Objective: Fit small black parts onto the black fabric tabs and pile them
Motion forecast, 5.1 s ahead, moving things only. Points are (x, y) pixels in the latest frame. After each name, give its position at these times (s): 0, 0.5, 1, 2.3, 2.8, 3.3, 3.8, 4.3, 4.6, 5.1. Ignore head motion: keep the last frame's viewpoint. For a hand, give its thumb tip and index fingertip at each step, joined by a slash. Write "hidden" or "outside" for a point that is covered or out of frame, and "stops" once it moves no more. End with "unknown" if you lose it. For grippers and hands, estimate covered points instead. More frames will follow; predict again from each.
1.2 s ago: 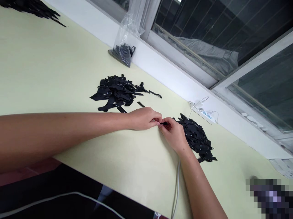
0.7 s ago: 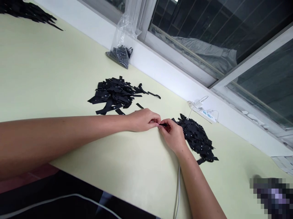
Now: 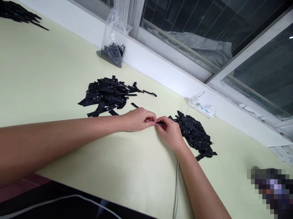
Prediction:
black fabric tab: (160, 123) (159, 123) (159, 123) (159, 123) (158, 124) (159, 124) (159, 123) (165, 117) (164, 119) (163, 119)
left hand: (153, 124)/(154, 126) (154, 124)/(154, 127) (153, 125)/(154, 127) (153, 125)/(154, 127) (154, 124)/(155, 126) (154, 124)/(154, 125) (154, 123)/(154, 125) (156, 117)/(156, 118) (159, 119)/(159, 120) (157, 119)/(157, 120)
right hand: (157, 125)/(155, 124) (157, 125)/(155, 124) (157, 125)/(155, 124) (157, 125)/(155, 124) (157, 125)/(154, 124) (156, 125)/(154, 124) (155, 124)/(155, 124) (161, 118)/(162, 117) (158, 118)/(160, 118) (158, 119)/(159, 117)

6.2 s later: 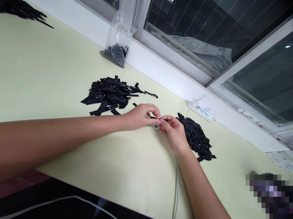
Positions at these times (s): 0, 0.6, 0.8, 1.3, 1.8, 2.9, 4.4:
black fabric tab: (161, 119) (155, 117) (155, 117) (155, 118) (157, 118) (158, 117) (157, 115)
left hand: (161, 122)/(158, 122) (158, 120)/(156, 118) (158, 119)/(157, 118) (158, 120)/(157, 121) (158, 119)/(157, 120) (157, 117)/(155, 117) (155, 116)/(155, 116)
right hand: (160, 119)/(161, 119) (159, 120)/(159, 119) (160, 119)/(160, 118) (159, 120)/(160, 119) (160, 120)/(160, 119) (163, 119)/(165, 118) (157, 127)/(158, 129)

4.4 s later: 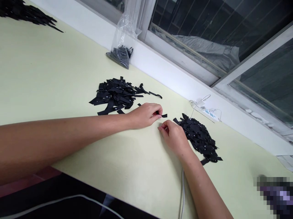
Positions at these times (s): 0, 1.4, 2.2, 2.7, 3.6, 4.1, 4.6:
black fabric tab: (162, 115) (162, 122) (160, 120) (162, 119) stops
left hand: (160, 116)/(160, 117) (162, 123)/(162, 124) (161, 122)/(161, 123) (163, 120)/(164, 121) (162, 121)/(164, 120) stops
right hand: (161, 128)/(162, 129) (163, 123)/(165, 121) (161, 123)/(165, 120) (166, 121)/(168, 120) (168, 120)/(170, 121) (166, 121)/(168, 121) (166, 122)/(167, 122)

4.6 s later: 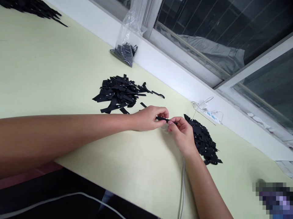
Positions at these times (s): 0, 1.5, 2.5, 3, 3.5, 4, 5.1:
black fabric tab: (166, 120) (166, 120) (166, 120) (165, 120) (165, 120) (164, 119) (206, 128)
right hand: (168, 121)/(169, 122) (167, 122)/(170, 122) (167, 122)/(168, 122) (166, 122)/(168, 123) (167, 122)/(168, 123) (167, 122)/(168, 123) (203, 129)/(202, 128)

